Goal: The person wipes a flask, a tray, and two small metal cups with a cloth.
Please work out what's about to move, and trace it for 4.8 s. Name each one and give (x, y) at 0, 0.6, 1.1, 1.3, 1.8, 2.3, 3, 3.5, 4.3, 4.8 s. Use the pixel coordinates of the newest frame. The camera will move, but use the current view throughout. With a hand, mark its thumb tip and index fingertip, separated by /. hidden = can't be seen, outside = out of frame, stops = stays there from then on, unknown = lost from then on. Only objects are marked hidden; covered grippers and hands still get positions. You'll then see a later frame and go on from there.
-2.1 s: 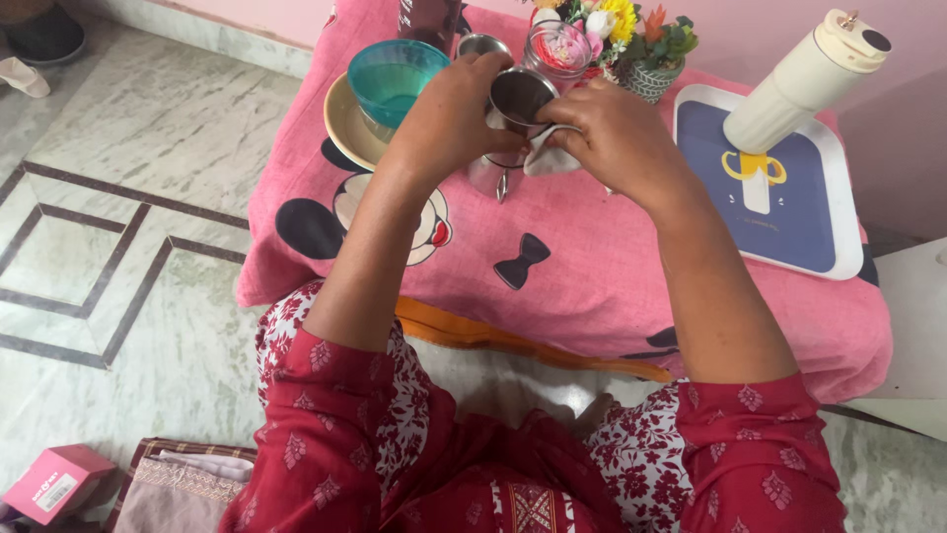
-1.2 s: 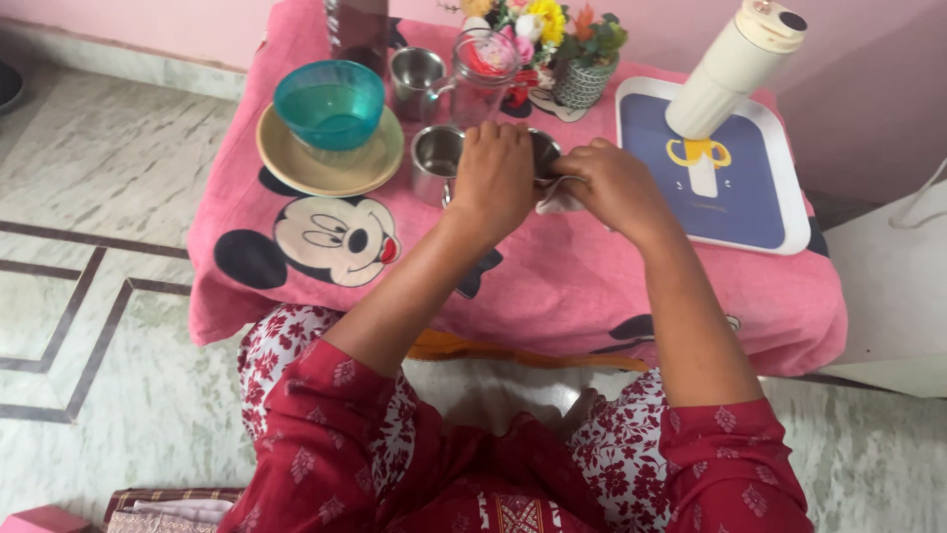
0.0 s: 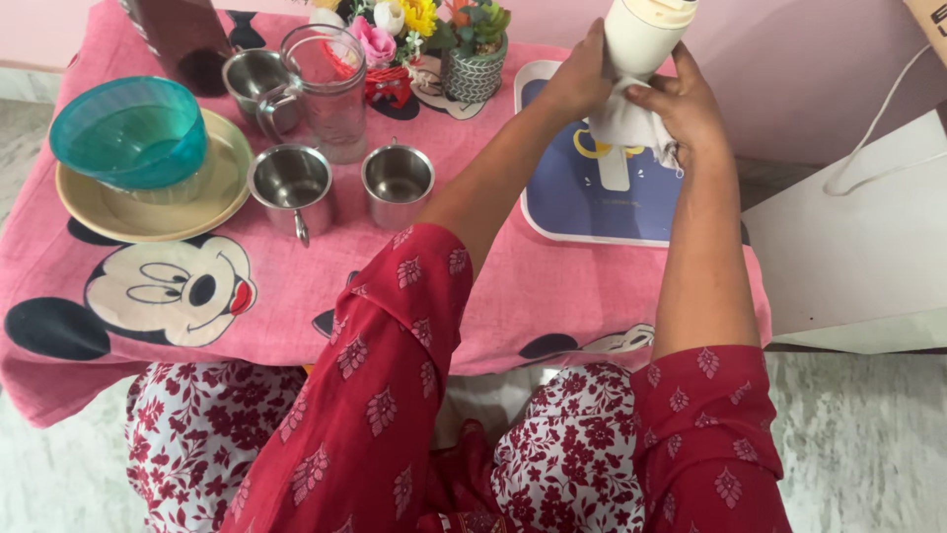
cream lidded flask: (642, 44) (519, 132) (443, 174) (445, 179) (438, 178) (454, 181) (460, 195) (441, 193) (410, 168) (425, 167)
white cloth: (633, 124) (593, 207) (482, 161) (479, 156) (483, 146) (531, 131) (546, 122) (500, 140) (440, 170) (489, 147)
left hand: (607, 77)/(595, 13) (522, 139)/(474, 50) (421, 143)/(438, 117) (430, 152)/(435, 114) (441, 162)/(436, 117) (440, 160)/(449, 141) (444, 171)/(458, 145) (441, 167)/(457, 138) (391, 135)/(422, 118) (369, 128)/(411, 102)
right hand: (628, 94)/(668, 35) (593, 162)/(582, 110) (495, 217)/(500, 159) (458, 221)/(474, 151) (462, 199)/(485, 122) (503, 181)/(542, 103) (532, 173)/(551, 96) (477, 206)/(513, 111) (430, 241)/(432, 177) (430, 220)/(490, 109)

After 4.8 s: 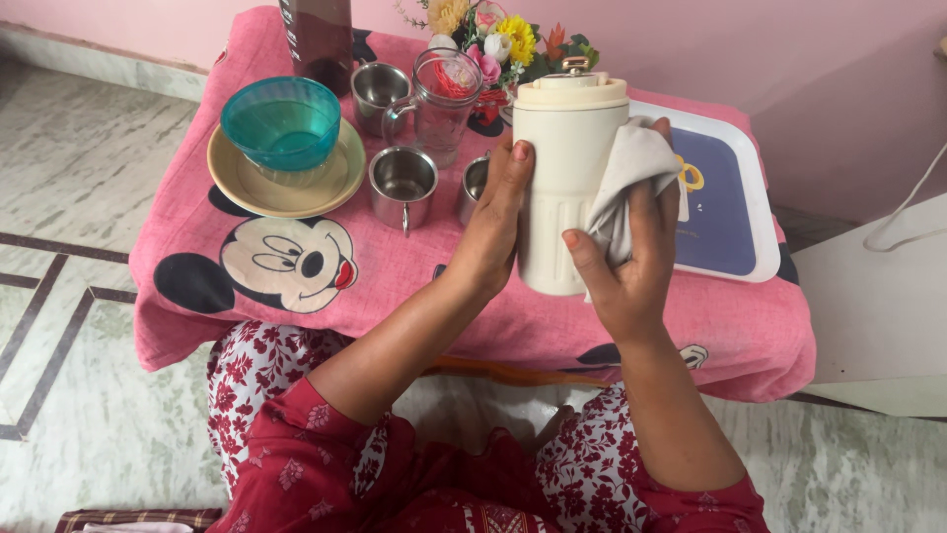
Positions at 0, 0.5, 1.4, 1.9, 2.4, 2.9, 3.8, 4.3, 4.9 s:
cream lidded flask: (567, 185) (568, 200) (561, 189) (574, 205) (563, 191) (582, 198) (504, 140) (501, 139) (516, 139)
white cloth: (632, 175) (620, 178) (575, 232) (646, 178) (628, 189) (655, 174) (641, 237) (595, 244) (717, 222)
left hand: (516, 148)/(536, 131) (532, 158)/(550, 140) (509, 140)/(557, 137) (548, 171)/(562, 152) (540, 162)/(547, 144) (547, 164)/(566, 149) (431, 113)/(502, 104) (425, 115)/(492, 101) (514, 150)/(476, 101)
right hand: (569, 229)/(635, 145) (582, 237)/(625, 161) (594, 257)/(593, 258) (633, 230)/(632, 180) (623, 230)/(622, 186) (636, 222)/(653, 159) (630, 285)/(642, 275) (575, 291)/(590, 274) (702, 256)/(721, 207)

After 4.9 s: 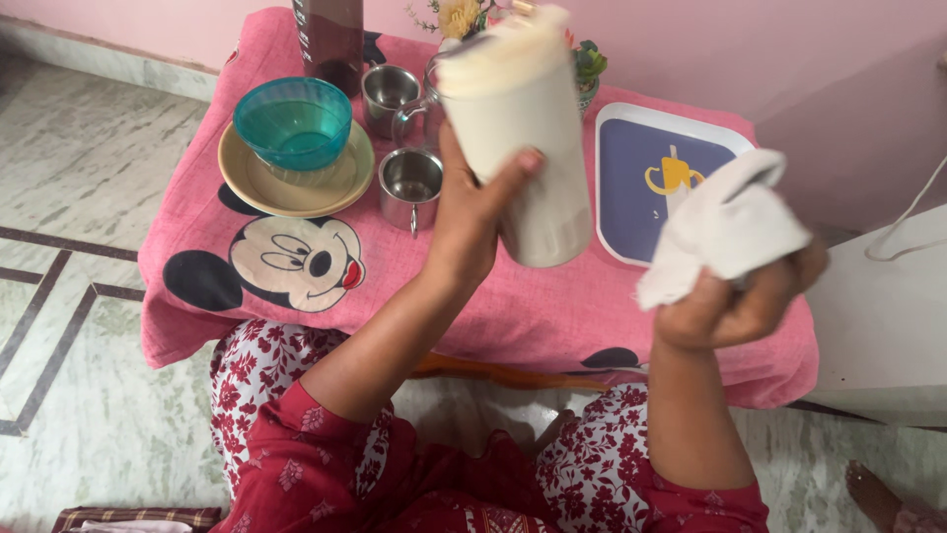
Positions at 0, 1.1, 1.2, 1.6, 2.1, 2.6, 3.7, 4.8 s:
cream lidded flask: (524, 141) (596, 222) (592, 219) (593, 225) (595, 224) (599, 228) (600, 233) (435, 168)
white cloth: (721, 227) (761, 220) (805, 224) (750, 219) (779, 211) (771, 218) (776, 239) (514, 273)
left hand: (522, 152)/(484, 102) (598, 280)/(618, 177) (595, 275)/(626, 182) (593, 282)/(641, 197) (593, 282)/(642, 198) (594, 280)/(643, 203) (597, 282)/(648, 213) (457, 240)/(367, 114)
right hand: (706, 260)/(725, 212) (745, 250)/(760, 220) (818, 255)/(838, 223) (788, 262)/(778, 228) (813, 265)/(805, 228) (810, 267)/(807, 233) (825, 245)/(823, 226) (509, 258)/(530, 169)

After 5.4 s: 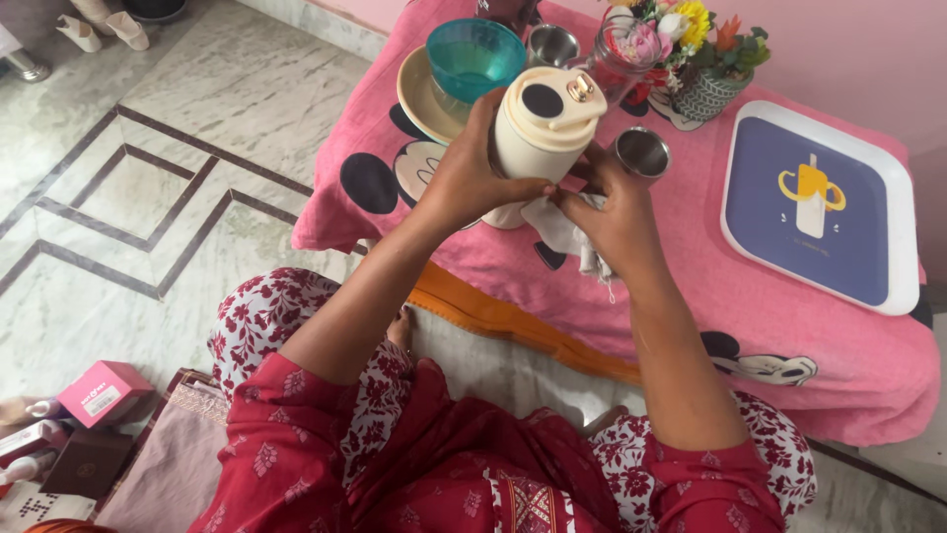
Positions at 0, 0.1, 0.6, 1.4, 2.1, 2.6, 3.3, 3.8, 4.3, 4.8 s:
white cloth: (565, 228) (564, 228) (578, 237) (791, 252) (750, 258) (809, 265) (760, 212) (755, 246) (823, 231) (784, 208)
blue and white tray: (817, 206) (817, 206) (817, 206) (817, 206) (801, 241) (778, 249) (790, 248) stops
left hand: (550, 192)/(513, 88) (547, 187)/(512, 85) (544, 193)/(497, 66) (737, 227)/(725, 183) (704, 248)/(703, 228) (676, 266)/(675, 241) (683, 263)/(681, 237) (716, 242)/(738, 221) (797, 258)/(846, 231) (755, 218)/(764, 200)
right hand: (553, 194)/(565, 138) (552, 192)/(562, 136) (562, 206)/(579, 139) (813, 231)/(824, 212) (745, 268)/(752, 225) (806, 255)/(829, 229) (755, 224)/(763, 176) (768, 280)/(765, 246) (821, 274)/(824, 260) (784, 254)/(796, 214)

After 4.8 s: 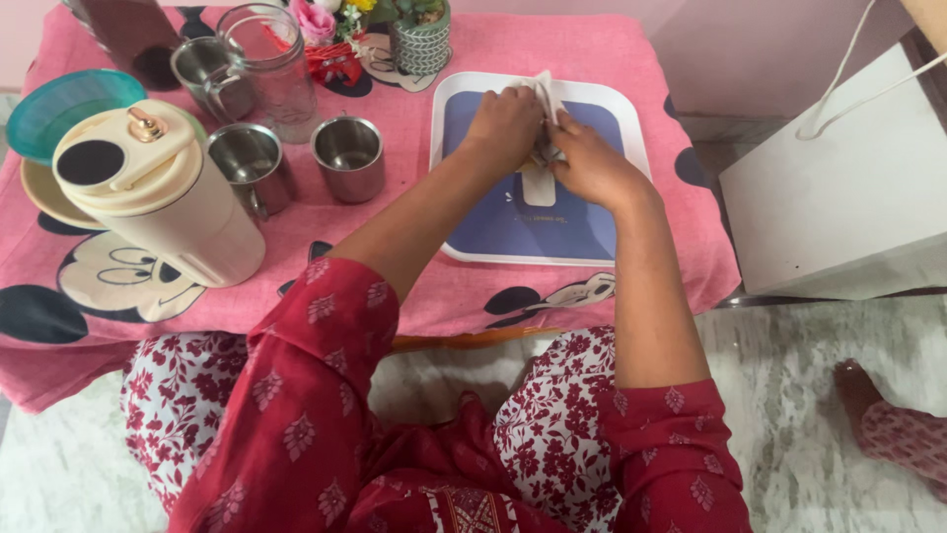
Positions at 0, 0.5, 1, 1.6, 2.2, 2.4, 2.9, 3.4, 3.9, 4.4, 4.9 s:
white cloth: (542, 118) (480, 139) (482, 200) (477, 219) (529, 174) (544, 156) (590, 148) (596, 210) (546, 238) (473, 236) (532, 213)
left hand: (528, 138)/(527, 117) (463, 147)/(461, 131) (461, 197)/(456, 196) (450, 193)/(456, 185) (504, 170)/(502, 154) (516, 151)/(520, 147) (554, 155)/(557, 140) (550, 194)/(561, 186) (501, 219)/(521, 218) (442, 212)/(458, 214) (495, 258)/(487, 209)
right hand: (558, 163)/(551, 120) (509, 183)/(485, 156) (504, 217)/(483, 206) (494, 242)/(484, 212) (563, 168)/(542, 152) (575, 170)/(546, 132) (618, 161)/(595, 127) (622, 207)/(609, 190) (575, 231)/(564, 225) (485, 232)/(478, 208) (529, 206)/(521, 175)

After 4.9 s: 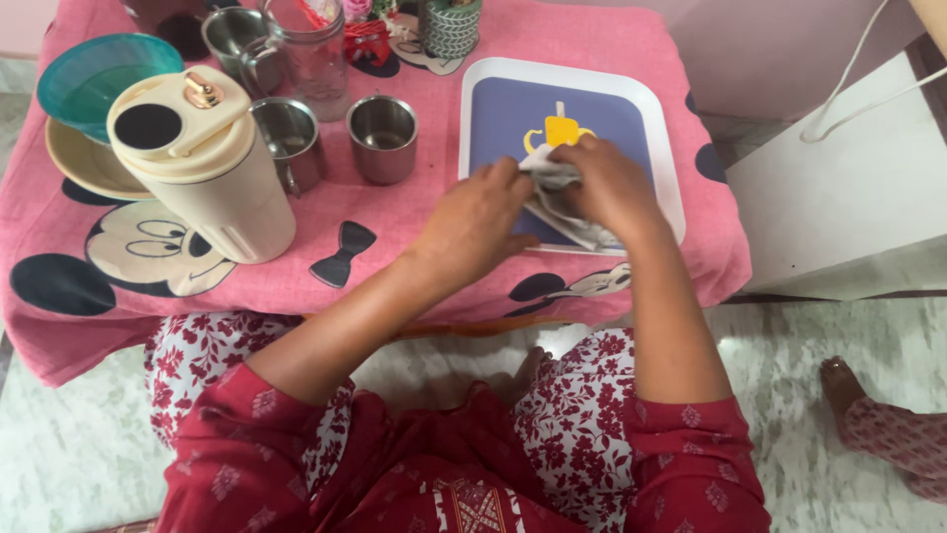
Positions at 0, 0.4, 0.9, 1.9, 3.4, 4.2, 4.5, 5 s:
white cloth: (562, 200) (628, 170) (871, 138) (826, 84) (720, 16) (724, 8) (628, 28) (701, 18)
blue and white tray: (568, 155) (575, 161) (634, 93) (694, 96) (645, 97) (633, 88) (609, 102) (602, 100)
left hand: (530, 242)/(525, 192) (535, 263)/(550, 251) (532, 177)/(553, 146) (526, 185)/(542, 153) (531, 213)/(551, 165) (530, 211)/(545, 164) (514, 193)/(526, 148) (502, 178)/(516, 135)
right hand: (560, 193)/(554, 162) (638, 166)/(631, 133) (899, 106)/(935, 65) (876, 41)/outside (741, 12)/outside (729, 27)/outside (636, 48)/outside (706, 37)/outside

